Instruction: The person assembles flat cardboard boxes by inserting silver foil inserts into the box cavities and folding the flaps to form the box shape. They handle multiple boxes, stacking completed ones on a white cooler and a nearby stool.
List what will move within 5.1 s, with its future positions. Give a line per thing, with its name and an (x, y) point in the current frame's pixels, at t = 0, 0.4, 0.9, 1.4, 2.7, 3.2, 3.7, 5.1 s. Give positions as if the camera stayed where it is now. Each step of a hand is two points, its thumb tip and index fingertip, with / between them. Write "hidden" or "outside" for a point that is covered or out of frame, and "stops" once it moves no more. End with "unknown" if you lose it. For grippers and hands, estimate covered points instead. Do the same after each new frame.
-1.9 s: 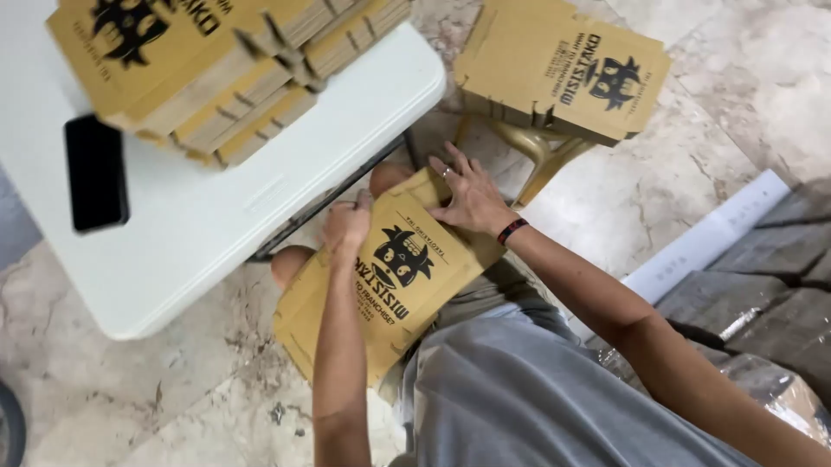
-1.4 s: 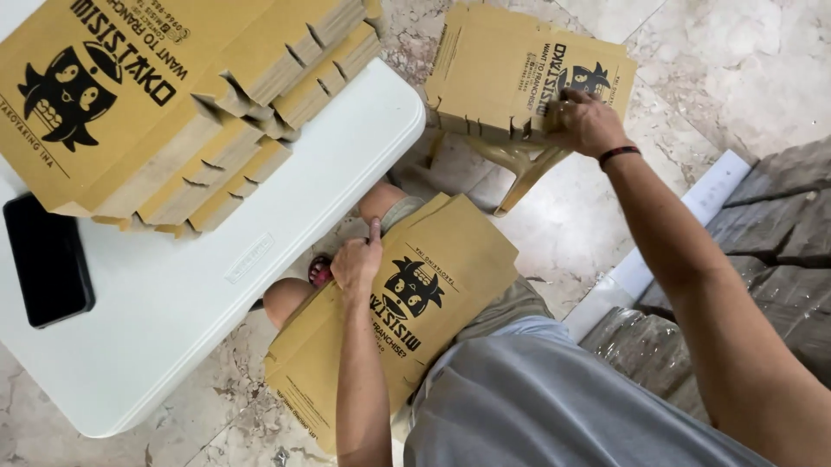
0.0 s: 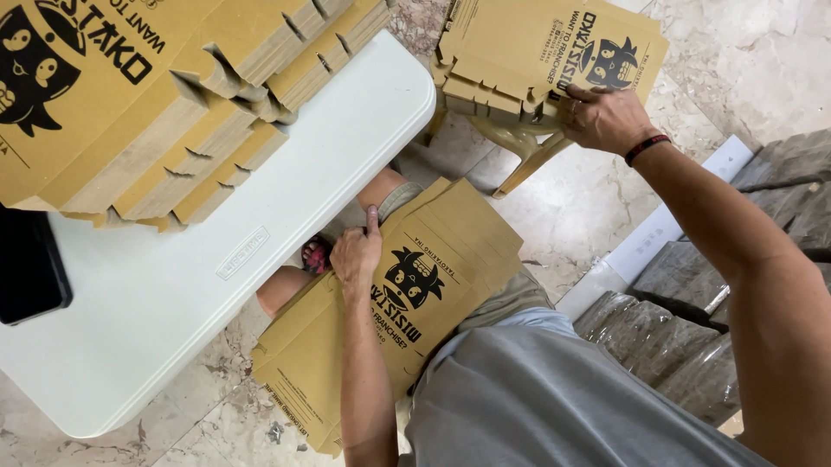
few foil-lined cardboard box blanks: (552, 52) (549, 56) (554, 41) (556, 56) (563, 57) (556, 68) (559, 75) hidden
left hand: (372, 209)/(372, 250) (372, 210)/(372, 253) (372, 210)/(374, 252) (372, 211)/(372, 250) (372, 211)/(374, 250) (371, 212)/(372, 248) (372, 211)/(375, 254) (374, 207)/(369, 226)
right hand: (557, 122)/(574, 115) (562, 130)/(574, 98) (605, 77)/(601, 67) (567, 125)/(556, 104) (590, 103)/(596, 95) (581, 113)/(581, 108) (578, 136)/(584, 115) unknown

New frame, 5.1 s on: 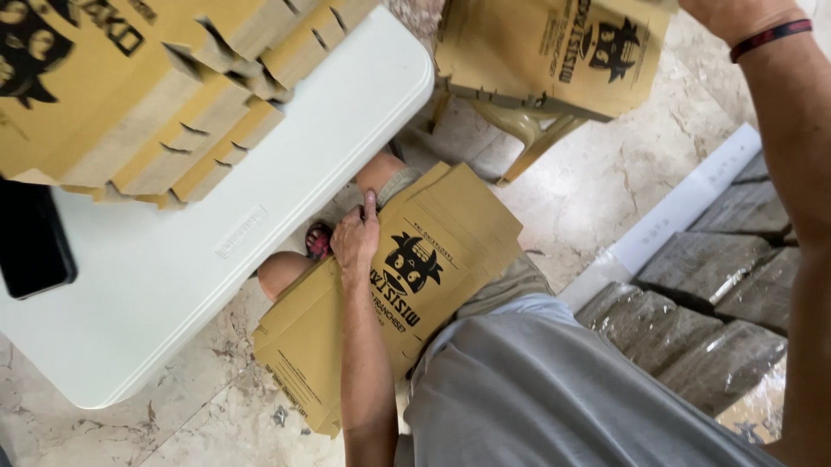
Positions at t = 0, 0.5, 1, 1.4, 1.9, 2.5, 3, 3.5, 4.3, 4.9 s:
stack of flat printed cardboard box blanks: (390, 293) (389, 296) (396, 330) (296, 440) stops
few foil-lined cardboard box blanks: hidden hidden hidden (496, 212) (384, 290) (438, 305) (436, 312) (436, 305) (437, 302) (422, 307)
left hand: (374, 195)/(370, 214) (391, 231)/(380, 221) (404, 280)/(388, 245) (374, 342)/(322, 318) (340, 393)/(310, 379) (438, 351)/(408, 324) (379, 395)/(312, 381) (383, 358)/(325, 338) (386, 332)/(338, 313) (410, 418)/(365, 397)

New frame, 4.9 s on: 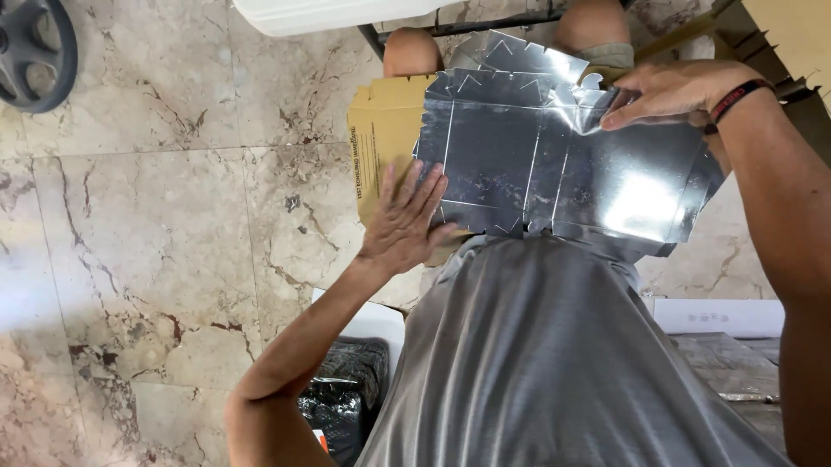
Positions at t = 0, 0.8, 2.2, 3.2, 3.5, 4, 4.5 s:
left hand: (465, 232)/(454, 179) (522, 229)/(533, 188) (533, 177)/(532, 127) (517, 209)/(525, 162) (524, 212)/(535, 170) (517, 208)/(532, 172) (469, 164)/(475, 126)
right hand: (602, 128)/(611, 100) (595, 127)/(610, 88) (597, 127)/(607, 99) (597, 125)/(610, 109) (598, 125)/(606, 119) (595, 127)/(610, 104) (596, 126)/(607, 116)

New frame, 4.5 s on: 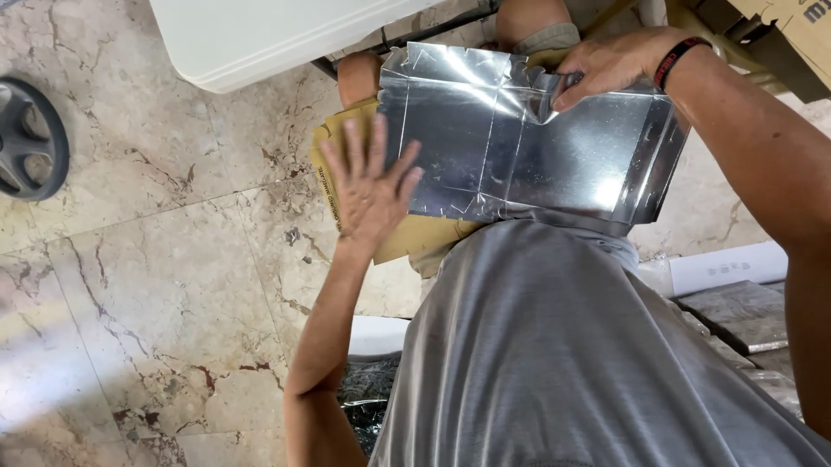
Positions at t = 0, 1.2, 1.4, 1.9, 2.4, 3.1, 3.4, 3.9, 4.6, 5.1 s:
stack of flat printed cardboard box blanks: (405, 231) (405, 231) (405, 231) (405, 231) (405, 231) (405, 231) (405, 231) (488, 159) (535, 124) (491, 98)
few foil-lined cardboard box blanks: (526, 136) (526, 147) (524, 154) (528, 147) (530, 149) (451, 213) (457, 173) (488, 154) hidden hidden
left hand: (433, 174)/(429, 136) (437, 151)/(405, 100) (439, 95)/(400, 50) (438, 143)/(404, 95) (428, 130)/(387, 84) (290, 271)/(313, 208) (312, 234)/(344, 185) (385, 211)/(410, 198) (367, 210)/(404, 160) (366, 150)/(353, 138)
right hand: (550, 109)/(561, 96) (547, 115)/(557, 75) (546, 115)/(556, 74) (547, 112)/(555, 74) (547, 113)/(554, 73) (622, 152)/(536, 161) (540, 216)/(519, 201) (594, 96)/(636, 46) (653, 48)/(633, 37) (692, 49)/(624, 123)

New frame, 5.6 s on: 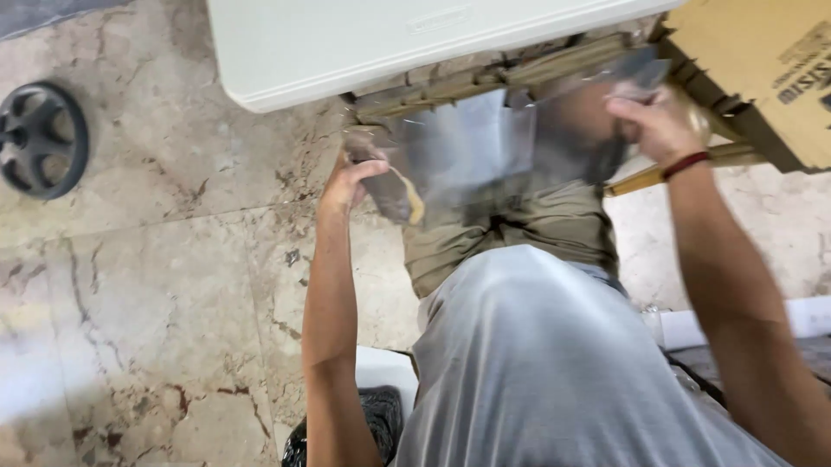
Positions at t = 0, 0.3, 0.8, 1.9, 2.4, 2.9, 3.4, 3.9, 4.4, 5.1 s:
stack of flat printed cardboard box blanks: (500, 136) (490, 139) (517, 127) (503, 126) (509, 103) (511, 107) (515, 109) (508, 126) (516, 164) (492, 182)
left hand: (389, 162)/(378, 152) (407, 157)/(400, 151) (397, 169)/(359, 158) (391, 164)/(343, 117) (452, 124)/(416, 81) (443, 123)/(408, 104) (426, 142)/(414, 103) (370, 166)/(360, 161) (330, 169)/(364, 174) (362, 222)/(338, 193)
right hand: (616, 103)/(624, 92) (592, 90)/(613, 95) (650, 108)/(653, 109) (634, 112)/(632, 104) (626, 99)/(636, 89) (621, 95)/(630, 94) (623, 94)/(635, 92) (637, 108)/(634, 96) (687, 131)/(631, 160) (653, 178)/(633, 151)

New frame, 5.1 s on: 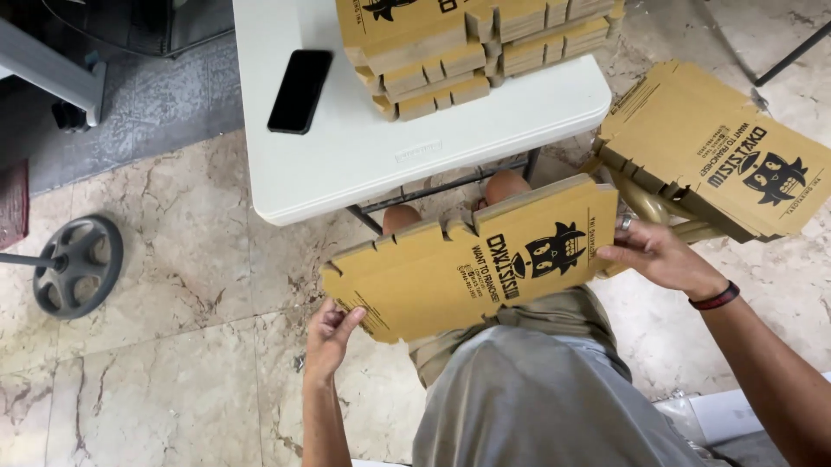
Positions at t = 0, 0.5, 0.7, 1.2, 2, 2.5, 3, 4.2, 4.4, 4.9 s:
stack of flat printed cardboard box blanks: (474, 266) (490, 252) (482, 246) (485, 248) outside outside outside outside stops
left hand: (364, 308)/(344, 285) (386, 282)/(367, 255) (392, 271)/(359, 252) (386, 291)/(375, 273) outside outside outside outside outside outside
right hand: (605, 252)/(586, 232) (587, 246)/(600, 246) (588, 240)/(588, 245) (593, 237)/(592, 236) outside outside outside outside outside outside

